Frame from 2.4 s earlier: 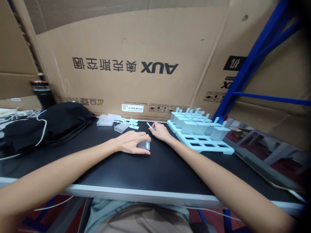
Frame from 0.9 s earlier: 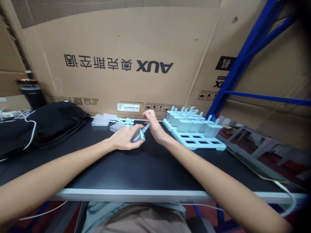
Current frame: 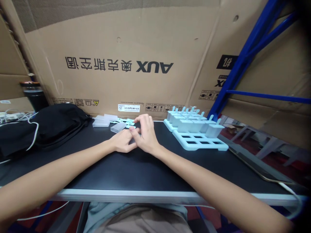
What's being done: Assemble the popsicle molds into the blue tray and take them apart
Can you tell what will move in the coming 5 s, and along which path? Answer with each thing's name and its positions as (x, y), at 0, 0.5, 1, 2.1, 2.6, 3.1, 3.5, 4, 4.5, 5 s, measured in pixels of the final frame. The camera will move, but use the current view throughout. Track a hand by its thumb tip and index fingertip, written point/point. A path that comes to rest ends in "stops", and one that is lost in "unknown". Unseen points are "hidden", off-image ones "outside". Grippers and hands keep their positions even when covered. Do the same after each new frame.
translucent popsicle mold with blue lid: (133, 138) (137, 143) hidden (210, 127) (202, 128) stops
blue popsicle stick: (138, 129) (143, 129) (149, 128) (209, 120) (207, 119) (208, 119) stops
translucent popsicle mold: (118, 128) (118, 128) (118, 128) hidden (129, 129) (129, 129) (134, 129) (138, 136) (138, 137) (133, 128)
blue slotted mold lid: (140, 128) (140, 128) (140, 128) (140, 128) (140, 128) (140, 128) (140, 128) (140, 128) (144, 128) (146, 133)
left hand: (138, 143)/(142, 136) (140, 147)/(145, 137) (145, 137)/(146, 131) (131, 130)/(130, 129) (131, 131)/(132, 130) (130, 131)/(131, 129) (135, 132)/(137, 129) (138, 143)/(142, 134) (138, 148)/(140, 132) (138, 131)/(134, 118)
right hand: (130, 126)/(133, 124) (125, 129)/(130, 122) (119, 141)/(123, 128) (213, 128)/(201, 123) (199, 130)/(199, 119) (203, 122)/(203, 119) (200, 123)/(201, 121) (146, 130)/(140, 126) (143, 131)/(145, 132) (148, 135)/(150, 134)

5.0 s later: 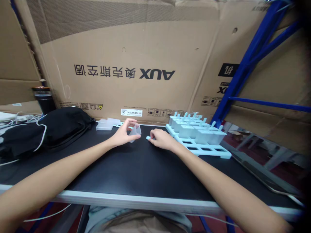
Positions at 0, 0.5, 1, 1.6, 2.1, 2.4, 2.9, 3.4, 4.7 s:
translucent popsicle mold: (135, 132) (138, 131) (137, 134) (137, 141) (135, 141) (136, 142) (137, 134) (141, 140) (202, 131)
blue slotted mold lid: (148, 138) (145, 130) (138, 134) (141, 137) (140, 135) (141, 137) (138, 130) (141, 131) (206, 119)
blue popsicle stick: hidden hidden hidden hidden (131, 122) (125, 123) (152, 116) (150, 120) (216, 112)
left hand: (140, 136)/(137, 123) (142, 139)/(141, 124) (142, 141)/(144, 127) (143, 145)/(143, 140) (141, 145)/(141, 141) (143, 147)/(143, 140) (140, 141)/(139, 125) (144, 143)/(140, 133) (109, 128)/(102, 125)
right hand: (150, 140)/(152, 139) (146, 128)/(146, 126) (139, 132)/(144, 138) (144, 128)/(141, 129) (135, 126)/(135, 126) (130, 129)/(129, 128) (147, 121)/(149, 115) (143, 126)/(146, 124) (203, 121)/(205, 118)

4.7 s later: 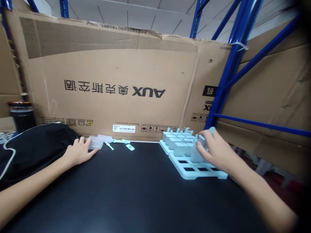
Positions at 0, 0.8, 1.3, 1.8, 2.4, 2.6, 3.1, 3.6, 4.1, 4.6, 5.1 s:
translucent popsicle mold: (199, 151) (189, 159) (186, 156) (187, 156) stops
blue slotted mold lid: (203, 140) (191, 150) hidden hidden (190, 150) stops
blue popsicle stick: (210, 131) hidden hidden hidden (198, 140) stops
translucent popsicle mold: (95, 144) (105, 143) (111, 148) (113, 150) (124, 168) (131, 165) (133, 147) (134, 143) (134, 144) (135, 146) (137, 149)
blue slotted mold lid: (130, 147) (130, 147) (130, 147) (130, 147) (132, 153) (143, 156) (144, 156) (137, 147) (135, 149) (135, 151) (132, 163)
left hand: (99, 147)/(92, 143) (107, 149)/(103, 142) (110, 154)/(112, 146) (108, 155)/(116, 149) (122, 176)/(126, 165) (132, 169)/(134, 170) (131, 161)/(129, 153) (136, 154)/(135, 144) (134, 152)/(136, 149) (132, 154)/(134, 150) (133, 152)/(135, 149)
right hand: (200, 142)/(201, 138) (186, 154)/(186, 150) (180, 161)/(184, 147) (174, 162)/(176, 144) (135, 155)/(136, 156) (146, 157)/(142, 149) (147, 157)/(147, 158) (140, 149)/(137, 147) (141, 150)/(136, 148) (139, 152)/(141, 151) (141, 150)/(142, 149)

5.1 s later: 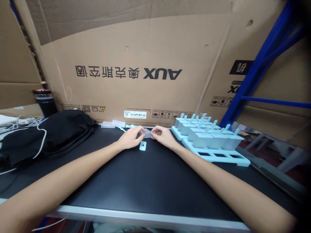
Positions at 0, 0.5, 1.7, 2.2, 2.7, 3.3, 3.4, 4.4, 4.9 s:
translucent popsicle mold: (147, 133) (149, 137) (154, 135) (151, 142) (152, 143) (151, 145) (152, 147) (154, 134) (154, 135)
blue slotted mold lid: (143, 146) (144, 144) (151, 148) (151, 149) (152, 150) (151, 152) (152, 153) (148, 137) (147, 137)
blue popsicle stick: (122, 129) (122, 129) (122, 129) (122, 129) (122, 129) (122, 129) (122, 129) (141, 138) (142, 139)
left hand: (144, 136)/(145, 134) (146, 144)/(144, 142) (147, 152)/(146, 139) (147, 152)/(145, 140) (146, 152)/(146, 141) (147, 152)/(146, 142) (146, 150)/(145, 142) (139, 141)/(138, 140) (140, 139)/(137, 134)
right hand: (151, 134)/(152, 134) (154, 134)/(151, 137) (145, 135)/(151, 129) (148, 130)/(148, 130) (150, 132)/(148, 134) (148, 133)/(148, 136) (147, 133)/(147, 139) (153, 129)/(158, 127) (154, 129)/(159, 127)

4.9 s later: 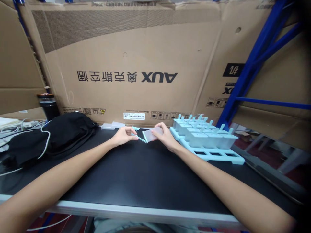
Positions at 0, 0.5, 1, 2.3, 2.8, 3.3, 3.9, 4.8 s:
translucent popsicle mold: (152, 135) (153, 129) (150, 143) (236, 150) (233, 148) stops
blue slotted mold lid: (145, 137) (144, 131) (142, 139) (238, 144) stops
blue popsicle stick: (141, 139) (139, 131) (138, 135) (243, 139) stops
translucent popsicle mold: (118, 125) (118, 125) (118, 125) (118, 125) (118, 125) (121, 126) (123, 124) (135, 131)
blue slotted mold lid: hidden hidden hidden hidden hidden hidden (126, 142) (153, 143)
left hand: (139, 139)/(136, 135) (138, 133)/(136, 132) (143, 136)/(141, 134) (142, 138)/(142, 138) (118, 129)/(117, 122) (122, 130)/(121, 123) (127, 128)/(123, 120) (137, 137)/(138, 133)
right hand: (152, 130)/(157, 128) (153, 127)/(158, 125) (145, 140)/(154, 138) (226, 148)/(241, 143) (213, 142)/(222, 137) (136, 133)/(137, 129) (151, 132)/(150, 132) (151, 144)/(151, 145)

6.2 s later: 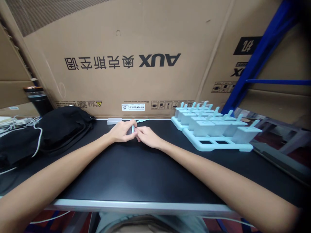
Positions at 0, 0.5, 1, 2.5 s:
translucent popsicle mold: (130, 131) hidden hidden (136, 131)
blue slotted mold lid: (133, 129) hidden hidden (140, 128)
right hand: (135, 130)/(139, 139) (144, 122)/(142, 120) (145, 119)/(144, 118) (139, 129)/(138, 125)

